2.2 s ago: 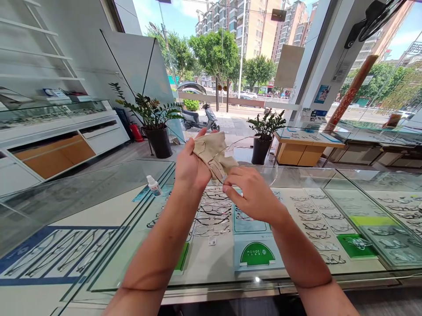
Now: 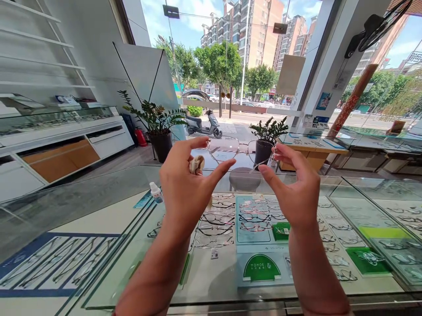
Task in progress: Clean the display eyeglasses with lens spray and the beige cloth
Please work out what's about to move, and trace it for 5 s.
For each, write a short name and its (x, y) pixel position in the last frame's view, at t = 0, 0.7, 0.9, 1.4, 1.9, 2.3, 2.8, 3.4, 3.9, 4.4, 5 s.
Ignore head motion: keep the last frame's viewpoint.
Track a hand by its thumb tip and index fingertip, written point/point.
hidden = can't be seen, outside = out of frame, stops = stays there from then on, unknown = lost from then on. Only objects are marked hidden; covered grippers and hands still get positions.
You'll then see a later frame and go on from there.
beige cleaning cloth: (196, 164) (200, 164) stops
left hand: (230, 162)/(210, 142) (234, 162)/(216, 141) (234, 160)/(216, 141) (237, 159)/(219, 142) (236, 160)/(219, 142) (236, 161)/(219, 143) (234, 160)/(216, 142) stops
right hand: (260, 166)/(275, 144) (269, 165)/(279, 144) stops

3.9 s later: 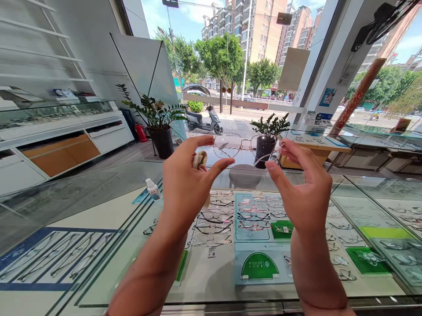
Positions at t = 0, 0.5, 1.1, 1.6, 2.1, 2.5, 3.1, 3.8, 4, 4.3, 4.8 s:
beige cleaning cloth: (199, 160) (199, 161) (196, 162) (197, 162) (196, 163) (197, 162) (199, 161) (196, 160) (195, 160) (191, 162) (188, 163)
left hand: (230, 158)/(215, 141) (233, 157)/(214, 141) (234, 158)/(212, 140) (235, 159)/(213, 140) (233, 158)/(213, 139) (233, 157)/(213, 138) (235, 157)/(214, 139) (233, 154)/(210, 132) (233, 153)/(210, 130) (234, 156)/(207, 131) (234, 154)/(202, 131)

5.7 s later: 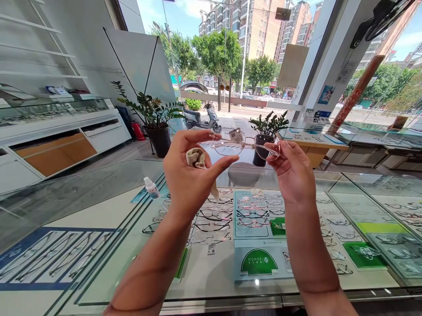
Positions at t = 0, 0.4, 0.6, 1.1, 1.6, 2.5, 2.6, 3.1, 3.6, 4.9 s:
beige cleaning cloth: (196, 159) (199, 156) (198, 156) (198, 157) (203, 161) (232, 216) (231, 216) (212, 164) (189, 190) (195, 201)
thin rose-gold eyeglasses: (248, 146) (250, 145) (250, 144) (250, 144) (250, 146) (273, 141) (272, 141) (280, 144) (261, 220) hidden
left hand: (237, 155)/(211, 138) (238, 154)/(214, 135) (238, 155)/(213, 134) (237, 155)/(211, 138) (243, 158)/(211, 138) (246, 145)/(246, 162) (247, 146)/(248, 163) (242, 170)/(224, 159) (221, 196)/(204, 186) (212, 204)/(199, 213)
right hand: (281, 142)/(278, 146) (290, 142)/(283, 146) (289, 142)/(282, 144) (287, 140)/(280, 145) (281, 140)/(274, 143) (264, 157)/(265, 155) (265, 157)/(265, 156) (273, 159)/(272, 161) (261, 226)/(262, 228) (260, 218)/(259, 222)

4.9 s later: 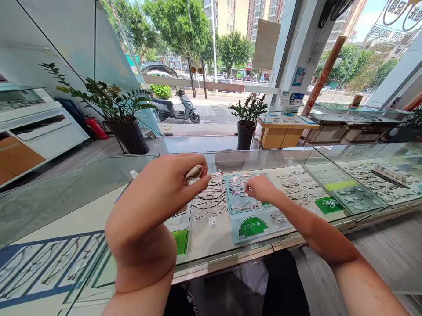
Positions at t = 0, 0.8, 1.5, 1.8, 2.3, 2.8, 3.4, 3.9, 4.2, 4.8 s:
beige cleaning cloth: (193, 174) (199, 174) (204, 175) (205, 176) (207, 178) (193, 170) (166, 185) (160, 187) (157, 185) hidden
thin metal eyeglasses with dark temple tips: (243, 190) (223, 165) (218, 169) (220, 169) (221, 169) (221, 172) (235, 163) (241, 156) stops
small white lens spray bottle: (134, 175) (134, 175) (134, 175) (134, 175) (134, 175) (134, 175) (134, 175) (131, 174) (136, 165) hidden
left hand: (208, 174)/(198, 184) (213, 166)/(211, 171) (218, 170)/(216, 177) (222, 171)/(219, 176) (220, 171)/(217, 176) (199, 163)/(200, 161) (141, 162)/(121, 176) (141, 166)/(130, 167) (144, 157)/(142, 156) (230, 179)/(224, 185)
right hand: (249, 191)/(248, 194) (232, 168)/(225, 166) (226, 175)/(217, 172) (228, 171)/(224, 171) (225, 171)/(225, 174) (227, 175)/(228, 177) (243, 160)/(242, 163) (245, 158)/(246, 161) (248, 156)/(248, 160) (248, 155)/(247, 160)

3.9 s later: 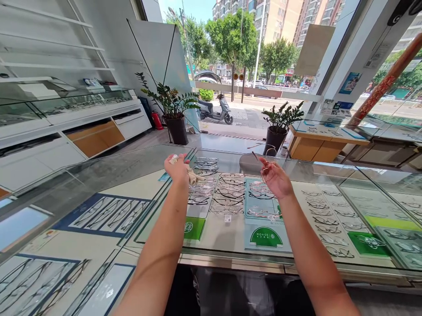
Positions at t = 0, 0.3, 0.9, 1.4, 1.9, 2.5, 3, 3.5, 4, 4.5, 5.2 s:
beige cleaning cloth: (191, 176) (190, 173) hidden hidden hidden hidden (229, 189) (223, 188) (224, 194) (223, 187) (224, 173)
thin metal eyeglasses with dark temple tips: (266, 162) (269, 162) (268, 162) (264, 164) (267, 163) (266, 164) (270, 162) (269, 162) (268, 162) (257, 173) (247, 168)
small white lens spray bottle: (174, 160) (180, 154) hidden hidden hidden hidden (237, 176) (227, 169) (233, 168) (225, 167) (229, 169)
left hand: (181, 155)/(174, 155) (185, 148)/(184, 147) (251, 183)/(245, 187) (254, 185)/(249, 188) (254, 186)/(246, 190) (255, 187)/(248, 191) (235, 163)/(237, 171) (224, 158)/(224, 163) (232, 163)/(233, 158) (215, 150)/(227, 170) (235, 165)/(232, 174)
right hand: (270, 165)/(270, 167) (274, 163)/(273, 168) (274, 162)/(272, 167) (275, 162)/(273, 166) (272, 164)/(270, 167) (270, 164)/(270, 166) (275, 162)/(275, 165) (275, 161)/(274, 164) (273, 162)/(272, 165) (259, 171)/(258, 172) (248, 175)/(247, 176)

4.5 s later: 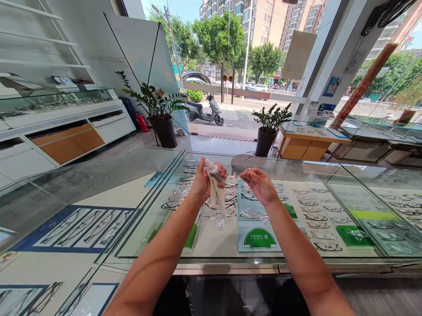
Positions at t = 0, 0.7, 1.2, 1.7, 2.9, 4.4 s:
beige cleaning cloth: (214, 191) (214, 176) (221, 178) hidden (192, 173) (243, 170)
thin metal eyeglasses with dark temple tips: (249, 175) (238, 170) (242, 173) (249, 170) (256, 166) (254, 137)
small white lens spray bottle: (214, 171) (219, 172) (226, 176) hidden hidden (174, 166)
left hand: (204, 153)/(218, 173) (226, 168)/(223, 177) (233, 174)/(228, 179) unknown
right hand: (250, 173)/(249, 174) (240, 177)/(239, 178) (247, 171)/(246, 172) (251, 169)/(251, 170) (259, 166)/(256, 166) (256, 137)/(255, 141)

